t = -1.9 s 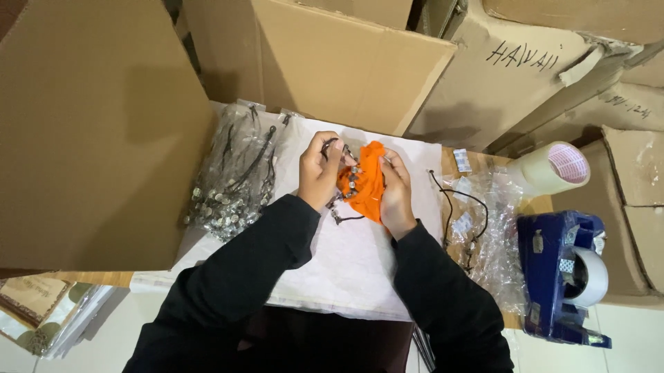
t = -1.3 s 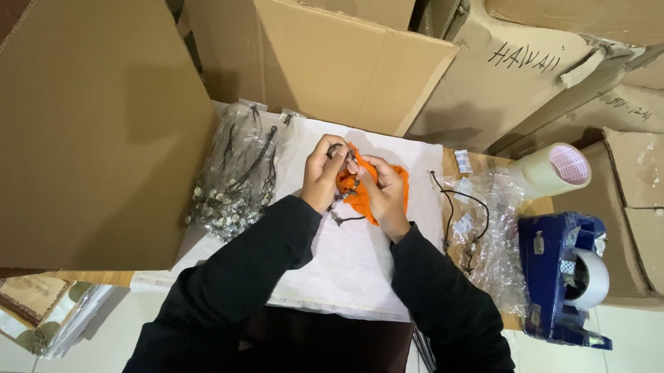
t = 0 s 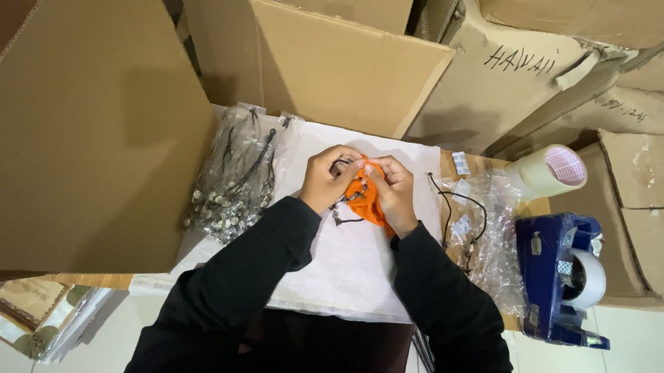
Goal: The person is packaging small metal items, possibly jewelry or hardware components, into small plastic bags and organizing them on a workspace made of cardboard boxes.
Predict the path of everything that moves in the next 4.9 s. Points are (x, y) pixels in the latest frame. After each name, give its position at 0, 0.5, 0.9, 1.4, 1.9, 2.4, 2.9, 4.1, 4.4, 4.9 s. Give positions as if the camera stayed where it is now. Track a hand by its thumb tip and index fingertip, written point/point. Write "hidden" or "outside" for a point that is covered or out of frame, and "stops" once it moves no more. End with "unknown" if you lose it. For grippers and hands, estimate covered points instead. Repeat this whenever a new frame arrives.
left hand: (361, 160)/(362, 157) (358, 157)/(358, 154) (354, 152)/(354, 150) (362, 161)/(360, 155) (354, 157)/(352, 147) (365, 166)/(362, 156) (357, 161)/(356, 152) stops
right hand: (367, 166)/(365, 165) (367, 165)/(362, 157) (379, 161)/(370, 158) (373, 162)/(368, 163) (362, 168)/(365, 155) (384, 157)/(373, 173) (365, 162)/(359, 161) (379, 161)/(372, 153) (367, 161)/(360, 158) (377, 156)/(367, 163)

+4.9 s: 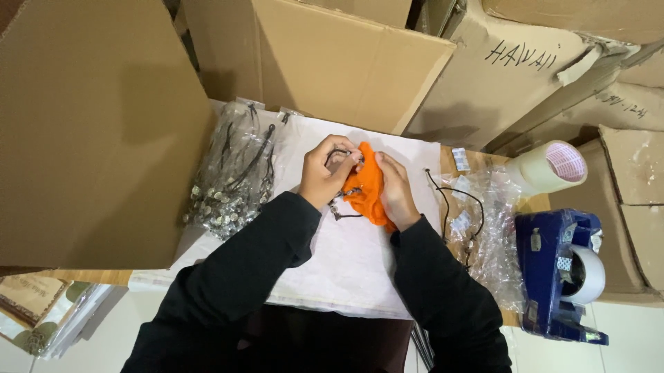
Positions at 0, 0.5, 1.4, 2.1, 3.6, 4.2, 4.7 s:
right hand: (376, 152)/(366, 159) (371, 159)/(365, 176) (362, 165)/(353, 168) (371, 159)/(363, 167) (365, 164)/(356, 160) stops

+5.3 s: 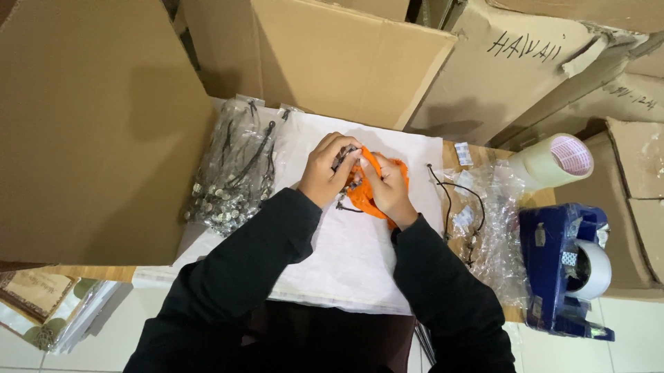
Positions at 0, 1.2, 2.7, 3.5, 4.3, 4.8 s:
left hand: (358, 150)/(360, 145) (361, 152)/(360, 148) (364, 156)/(366, 152) (365, 156)/(373, 153) (346, 142)/(355, 139) (340, 137)/(349, 134)
right hand: (362, 159)/(356, 173) (377, 153)/(366, 162) (397, 145)/(379, 166) (380, 151)/(375, 172) (383, 148)/(371, 151) (363, 161)/(360, 174)

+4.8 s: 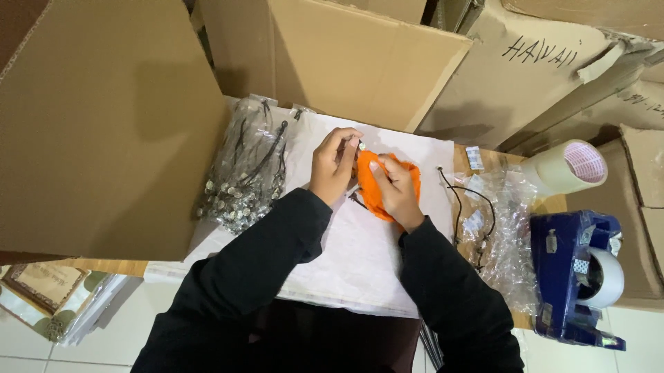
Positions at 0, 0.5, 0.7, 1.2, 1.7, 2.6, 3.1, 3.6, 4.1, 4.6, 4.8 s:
orange cloth: (373, 186) (370, 187) (378, 180) (376, 190) (379, 186) (383, 181) (383, 181) (389, 179) (386, 179) (388, 179) (395, 175)
left hand: (353, 138)/(361, 135) (349, 136)/(357, 134) (347, 136)/(356, 133) (346, 136)/(353, 132) (345, 133)/(353, 132) (374, 157)/(369, 152) (373, 155)/(367, 154) (365, 148)/(370, 142) (360, 142)/(365, 138) stops
right hand: (374, 162)/(370, 175) (372, 165)/(361, 166) (392, 152)/(379, 155) (365, 162)/(359, 158) (385, 157)/(373, 160) (402, 147)/(391, 150) (399, 150)/(390, 146) (405, 149)/(411, 146) (386, 157)/(412, 134) (408, 146)/(405, 152) (439, 137)/(430, 143)

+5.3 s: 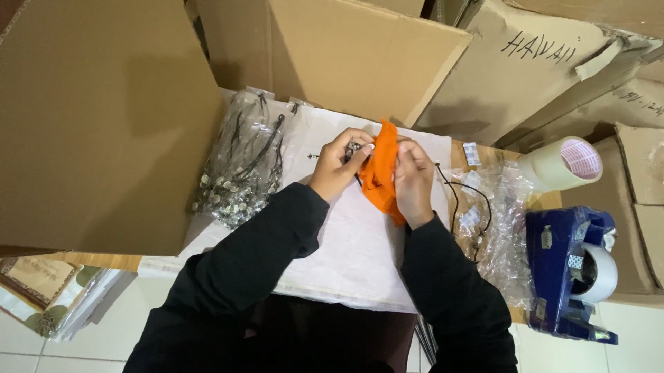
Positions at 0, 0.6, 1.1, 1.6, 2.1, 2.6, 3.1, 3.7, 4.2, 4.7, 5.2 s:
orange cloth: (382, 171) (376, 183) (373, 184) (373, 177) (373, 177) (371, 182) (373, 180) (377, 185) (377, 183) (384, 182) (375, 184)
black cord necklace with metal beads: (353, 151) (356, 156) (360, 156) (359, 145) (363, 149) (357, 147) (355, 150) (362, 154) (365, 153) (372, 158) (363, 150)
left hand: (367, 145)/(370, 139) (364, 145)/(368, 139) (360, 140)/(363, 136) (357, 137)/(361, 133) (357, 137)/(360, 134) (356, 135)/(358, 133) (364, 144)/(367, 141) (374, 154)/(376, 144) (371, 146)/(372, 143) (373, 153)/(376, 151) (364, 142)/(365, 139)
right hand: (400, 146)/(393, 154) (378, 153)/(376, 158) (374, 156)/(375, 157) (392, 147)/(388, 155) (389, 148)/(388, 157) (369, 162)/(385, 164) (386, 151)/(383, 153) (385, 152)/(383, 150) (386, 150)/(390, 147) (395, 148)/(411, 148) (373, 159)/(377, 156)

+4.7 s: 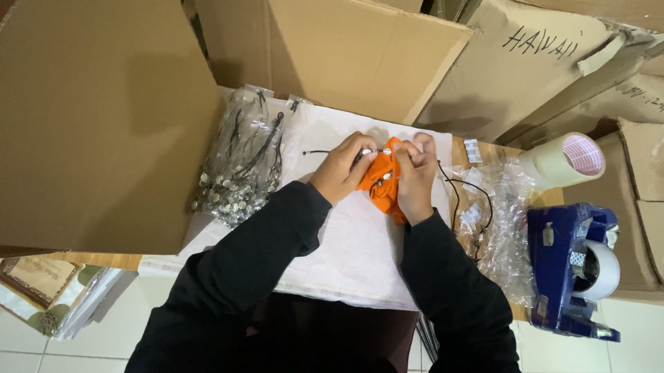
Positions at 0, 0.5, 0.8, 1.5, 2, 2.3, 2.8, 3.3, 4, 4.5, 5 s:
orange cloth: (384, 180) (375, 183) (377, 182) (376, 180) (376, 179) (376, 176) (371, 182) (370, 182) (369, 176) (367, 180) (371, 187)
black cord necklace with metal beads: (372, 156) (363, 149) (367, 152) (371, 153) (374, 151) (367, 148) (359, 145) (360, 145) (361, 142) (354, 139) (352, 146)
left hand: (373, 152)/(375, 149) (364, 141)/(365, 138) (369, 144)/(369, 142) (368, 143)/(368, 140) (366, 142)/(367, 140) (358, 135)/(359, 134) (359, 137)/(359, 136) (357, 135)/(358, 134) (351, 129)/(350, 128) stops
right hand: (396, 146)/(411, 147) (373, 158)/(377, 155) (386, 146)/(385, 157) (387, 146)/(379, 142) (392, 144)/(385, 153) (395, 142)/(387, 151) (372, 156)/(373, 157) (372, 157)/(376, 155) (379, 150)/(379, 145) (366, 157)/(371, 156) (359, 170)/(360, 162)

